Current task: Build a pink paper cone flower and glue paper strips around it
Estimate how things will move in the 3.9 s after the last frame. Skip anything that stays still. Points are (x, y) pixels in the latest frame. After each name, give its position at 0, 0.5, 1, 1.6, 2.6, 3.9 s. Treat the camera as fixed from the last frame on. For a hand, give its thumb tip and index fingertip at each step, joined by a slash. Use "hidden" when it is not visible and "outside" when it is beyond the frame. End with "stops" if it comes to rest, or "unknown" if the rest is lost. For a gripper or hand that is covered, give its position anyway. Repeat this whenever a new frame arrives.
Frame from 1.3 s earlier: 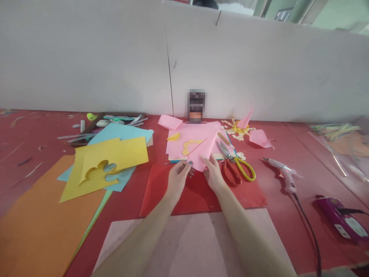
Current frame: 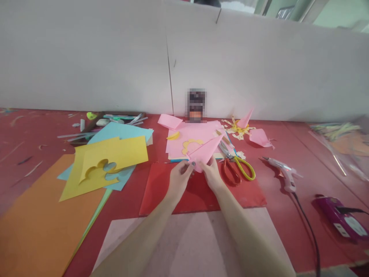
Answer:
left hand: (194, 164)/(192, 172) (192, 163)/(193, 163) (192, 163)/(192, 163) (190, 161)/(192, 164) (193, 163)/(192, 167) (193, 162)/(189, 169)

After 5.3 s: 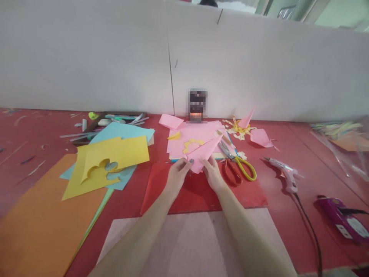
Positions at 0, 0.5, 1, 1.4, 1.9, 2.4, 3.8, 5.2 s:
right hand: (201, 158)/(200, 149) (201, 157)/(203, 145) (198, 160)/(204, 146) (199, 158)/(202, 147) (198, 159)/(202, 147) (194, 160)/(200, 146) (195, 163)/(201, 147) (194, 164)/(199, 147)

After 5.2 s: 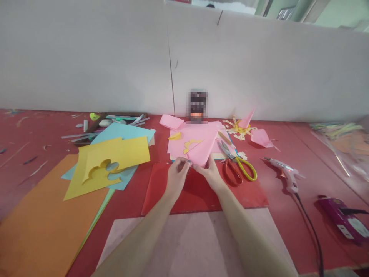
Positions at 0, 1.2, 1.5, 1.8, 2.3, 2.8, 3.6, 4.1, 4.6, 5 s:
right hand: (194, 165)/(199, 147) (200, 158)/(201, 147) (201, 158)/(203, 146) (200, 159)/(200, 148) (198, 160)/(199, 148) (196, 162)/(197, 147) (196, 162)/(198, 146) (196, 161)/(201, 145) stops

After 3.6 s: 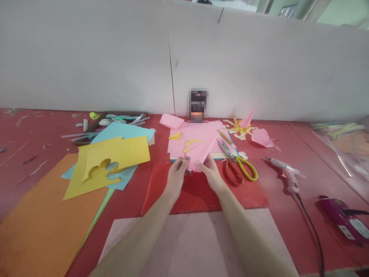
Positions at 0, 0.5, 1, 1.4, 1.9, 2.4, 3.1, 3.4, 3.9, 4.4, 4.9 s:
pink paper cone: (201, 153) (204, 153) (207, 152) (206, 152) (205, 151) (204, 152) (202, 152) (202, 152) (201, 153) (198, 155) (193, 160)
left hand: (189, 159)/(186, 168) (192, 160)/(189, 168) (195, 162)/(195, 166) (195, 162)/(193, 167) (197, 163)/(195, 167) (196, 163)/(193, 170) (193, 162)/(190, 169) (192, 160)/(190, 170) (191, 160)/(190, 169) (186, 158)/(188, 163) (182, 158)/(184, 156)
right hand: (196, 162)/(199, 145) (197, 161)/(201, 145) (200, 157)/(202, 147) (198, 160)/(201, 147) (199, 159)/(200, 148) (198, 160)/(199, 149) (196, 161)/(197, 148) (196, 161)/(199, 147) (196, 160)/(198, 146) (197, 160)/(198, 147) (205, 155)/(202, 148)

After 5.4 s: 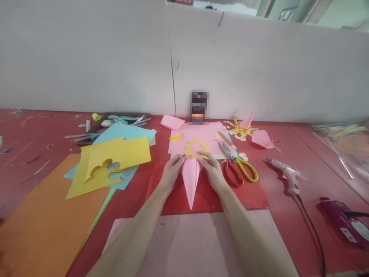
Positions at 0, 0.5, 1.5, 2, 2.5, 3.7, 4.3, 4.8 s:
pink paper cone: (191, 178) (193, 178) (193, 175) (192, 180) (193, 175) (196, 167) (193, 161) (202, 160)
right hand: (200, 159)/(199, 153) (199, 159)/(198, 154) (198, 160)/(196, 154) (200, 159)/(198, 155) (200, 159)/(197, 155) (203, 157)/(202, 153) (202, 158)/(201, 154) (208, 157)/(208, 155)

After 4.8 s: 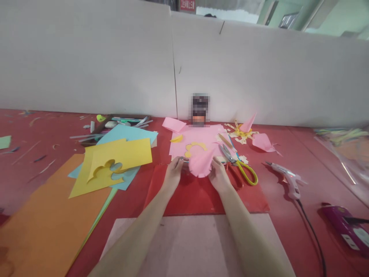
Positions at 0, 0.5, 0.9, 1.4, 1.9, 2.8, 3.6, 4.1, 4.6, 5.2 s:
pink paper cone: (202, 162) (207, 158) (210, 155) (192, 180) (193, 175) stops
yellow paper flower ring: (195, 148) (196, 151) (193, 151) (194, 150) (191, 148) (197, 177) (192, 183) (196, 183) (201, 189) (198, 188)
left hand: (185, 159)/(187, 163) (187, 151)/(185, 146) (186, 155)/(184, 154) (183, 150)/(184, 150) (182, 148)/(185, 147) (181, 168)/(181, 174) (175, 172)/(177, 169) (193, 184)/(191, 164) (197, 192)/(198, 168) (197, 194)/(194, 171)

